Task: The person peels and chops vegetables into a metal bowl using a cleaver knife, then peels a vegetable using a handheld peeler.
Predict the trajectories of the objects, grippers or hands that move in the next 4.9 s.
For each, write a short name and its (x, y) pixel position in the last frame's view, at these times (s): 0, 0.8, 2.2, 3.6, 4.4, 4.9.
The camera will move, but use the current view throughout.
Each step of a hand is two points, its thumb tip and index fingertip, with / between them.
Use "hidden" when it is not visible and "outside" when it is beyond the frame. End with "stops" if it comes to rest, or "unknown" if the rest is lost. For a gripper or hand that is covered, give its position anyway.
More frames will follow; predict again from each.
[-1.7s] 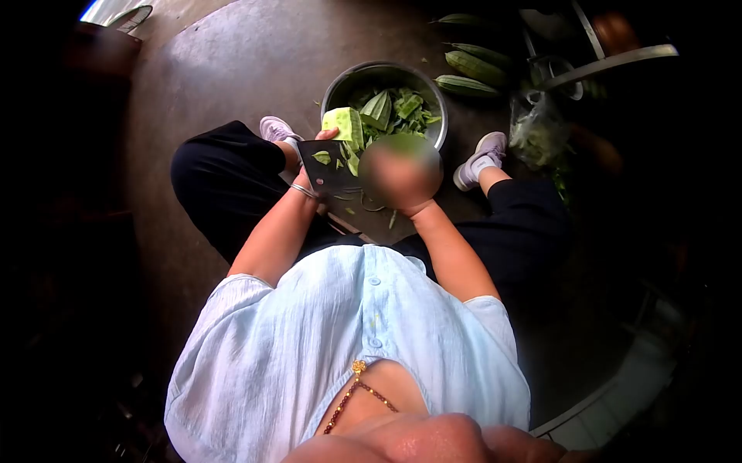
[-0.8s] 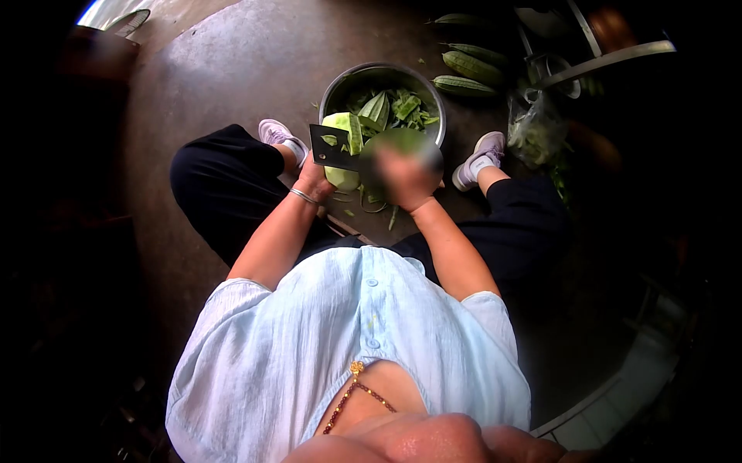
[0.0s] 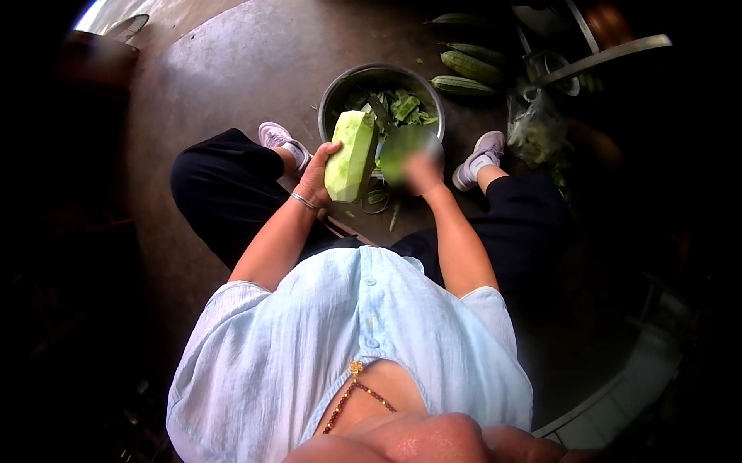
cleaver with wooden handle: (381, 118) (358, 127) (339, 141) (341, 147) (380, 108) (337, 155)
peeled gourd piece: (350, 156) (351, 162) (334, 151) (344, 149) (350, 154) (349, 148)
left hand: (340, 142)/(364, 144) (352, 151)/(366, 155) (319, 136)/(338, 131) (329, 138)/(350, 137) (341, 143)/(364, 143) (334, 146)/(352, 145)
right hand: (396, 163)/(401, 153) (396, 154)/(401, 144) (384, 167)/(385, 165) (386, 158)/(383, 146) (397, 163)/(399, 153) (389, 157)/(387, 154)

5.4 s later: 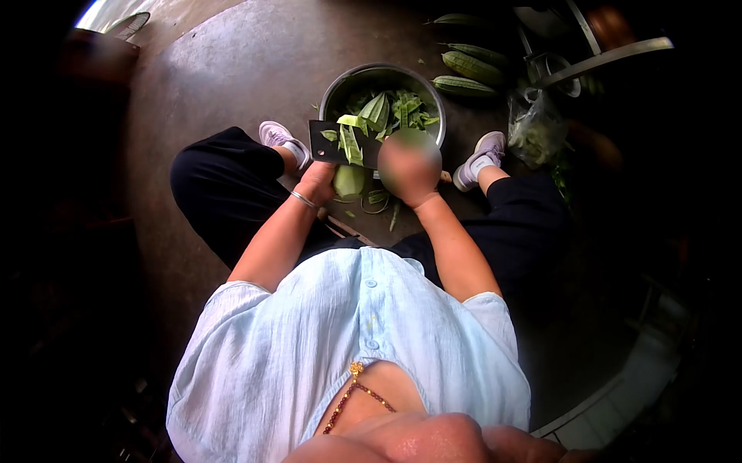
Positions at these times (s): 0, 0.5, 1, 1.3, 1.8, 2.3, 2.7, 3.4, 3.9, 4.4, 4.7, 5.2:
cleaver with wooden handle: (344, 145) (382, 103) (322, 186) (322, 188) (328, 164) (358, 144) (326, 164) (333, 157) (330, 158) (330, 150) (337, 148) (382, 108)
peeled gourd piece: (350, 162) (350, 150) (328, 139) (329, 140) (329, 137) (337, 148) (339, 131) (345, 131) (345, 128) (347, 136) (351, 150) (355, 151)
left hand: (347, 147)/(357, 147) (336, 137)/(356, 139) (318, 126)/(348, 132) (319, 129)/(348, 137) (324, 129)/(340, 133) (328, 131)/(344, 132) (329, 133)/(347, 136) (338, 148)/(353, 140) (333, 146)/(345, 140) (341, 150)/(354, 149) (342, 147)/(360, 149) (345, 150)/(367, 147)
right hand: (390, 153)/(391, 153) (393, 158)/(395, 153) (373, 171)/(370, 166) (370, 167)/(370, 164) (378, 162)/(380, 164) (384, 165)/(380, 155) (379, 163)/(373, 153) (380, 160)/(376, 146) (383, 155)/(383, 149) (377, 161)/(373, 147) (379, 159)/(377, 145) (396, 159)/(399, 154)

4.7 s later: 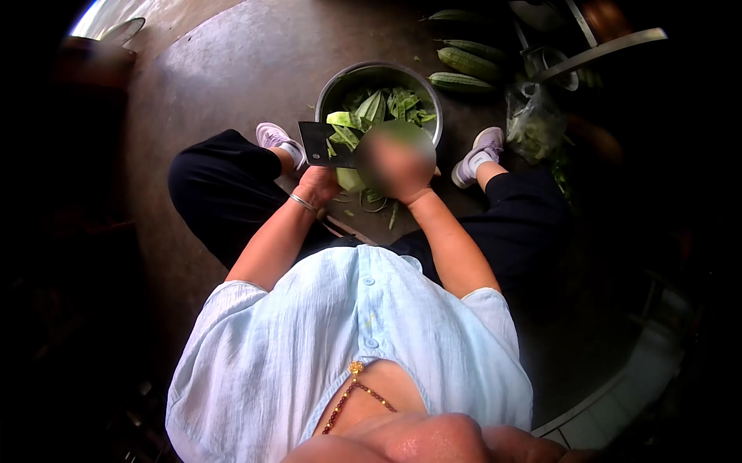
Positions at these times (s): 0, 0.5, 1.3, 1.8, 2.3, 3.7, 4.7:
cleaver with wooden handle: (332, 146) (377, 105) (298, 166) (342, 127) (303, 125) (316, 118) (317, 134)
peeled gourd piece: (347, 148) (350, 148) (310, 124) (310, 119) (306, 108) (325, 130) (325, 115)
left hand: (337, 145)/(356, 147) (339, 148)/(362, 144) (301, 113)/(323, 115) (301, 102)/(318, 103) (297, 105)/(320, 107) (313, 118)/(332, 120) (311, 122)/(329, 119)
right hand: (375, 156)/(372, 142) (392, 156)/(396, 151) (355, 144)/(350, 135) (371, 134)/(366, 128) (355, 128)/(352, 118) (361, 128)/(362, 119) (370, 132)/(371, 128)

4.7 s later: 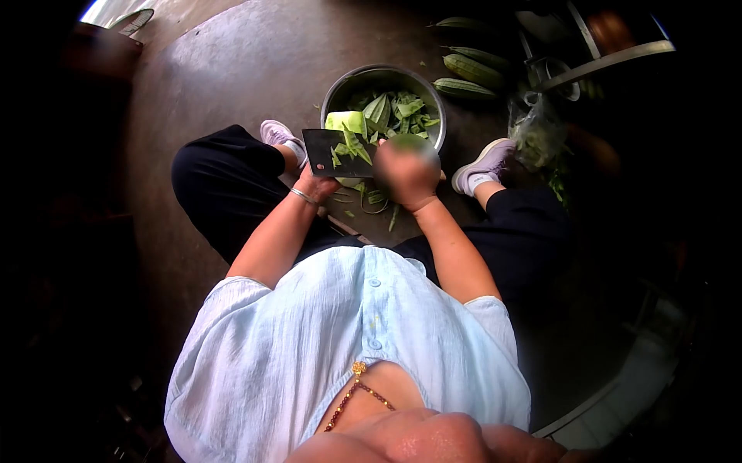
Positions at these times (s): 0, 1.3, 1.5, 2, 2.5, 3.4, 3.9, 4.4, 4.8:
cleaver with wooden handle: (340, 154) (319, 185) (345, 129) (344, 127) (336, 151) (414, 142) (408, 144) (399, 154) (383, 153)
peeled gourd piece: (347, 132) (331, 134) (341, 146) (343, 155) (352, 135) (365, 150) (362, 148) (360, 139) (361, 105)
left hand: (333, 138)/(350, 135) (319, 131)/(351, 137) (328, 133)/(350, 132) (329, 134)/(355, 137) (331, 137)/(354, 137) (358, 172)/(375, 142) (355, 165)/(374, 142) (350, 126)/(377, 130) (352, 96)/(375, 102)
right hand: (391, 154)/(392, 150) (367, 161)/(367, 161) (381, 161)/(380, 148) (384, 154)/(385, 140) (384, 158)/(380, 144) (433, 156)/(435, 133) (435, 155)/(424, 128) (426, 156)/(412, 136) (424, 160)/(415, 142)

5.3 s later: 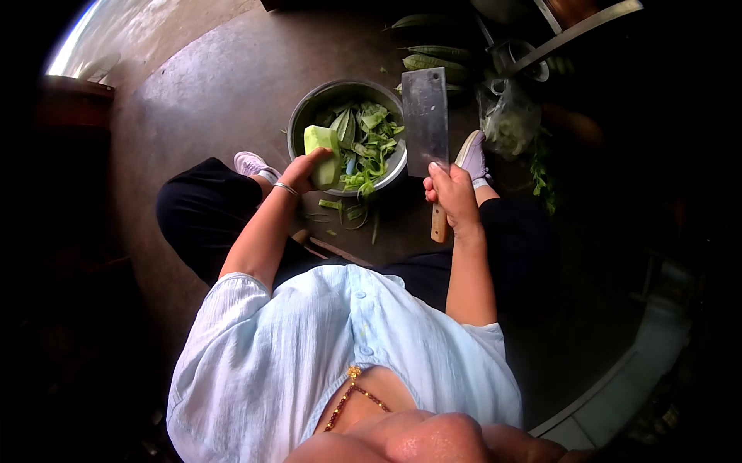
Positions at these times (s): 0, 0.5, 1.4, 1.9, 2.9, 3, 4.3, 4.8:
cleaver with wooden handle: (425, 123) (508, 93) (490, 80) (502, 86) (530, 99) (530, 96) (493, 58) (493, 60)
peeled gourd piece: (322, 155) (368, 147) (371, 141) stops
light blue peeler: (351, 167) hidden hidden (354, 126) (411, 132) (416, 129) (429, 149) (429, 149)
left hand: (328, 149)/(333, 154) (379, 153)/(359, 153) (356, 142)/(337, 142) (347, 136)/(342, 141) (402, 141)/(403, 135) (410, 138)/(410, 131) (373, 46)/(374, 48) (372, 65)/(369, 65)
right hand: (430, 165)/(428, 173) (490, 122)/(488, 136) (487, 101)/(491, 111) (491, 98)/(496, 111) (531, 110)/(536, 123) (529, 110)/(534, 123) (503, 76)/(501, 69) (502, 77)/(501, 72)

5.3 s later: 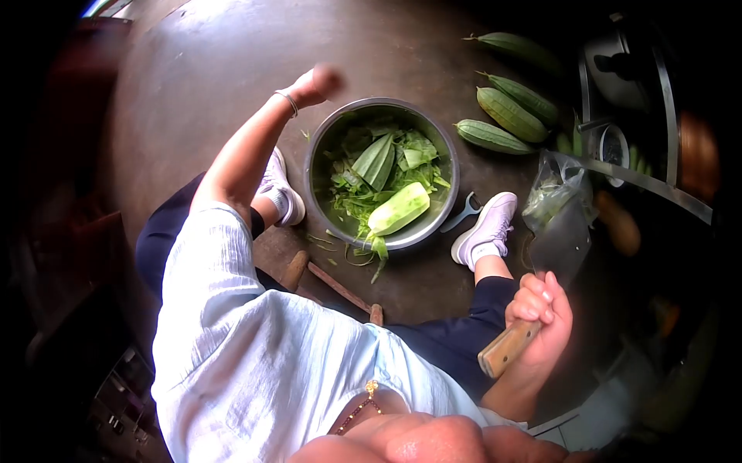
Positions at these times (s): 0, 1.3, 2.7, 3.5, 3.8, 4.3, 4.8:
cleaver with wooden handle: (561, 244) (520, 238) (574, 299) (562, 295) (557, 279) (562, 294) (565, 302)
left hand: (340, 93)/(342, 91) (298, 140)/(294, 138) (369, 242)/(364, 250) (303, 272)/(300, 266) (324, 252)/(318, 251) (381, 291)/(375, 272) (390, 285)/(411, 278)
right hand: (553, 275)/(552, 291) (510, 262)/(513, 278) (561, 307)/(559, 319) (552, 311)/(552, 321) (555, 299)/(556, 311) (555, 313)/(557, 327) (559, 317)/(560, 332)

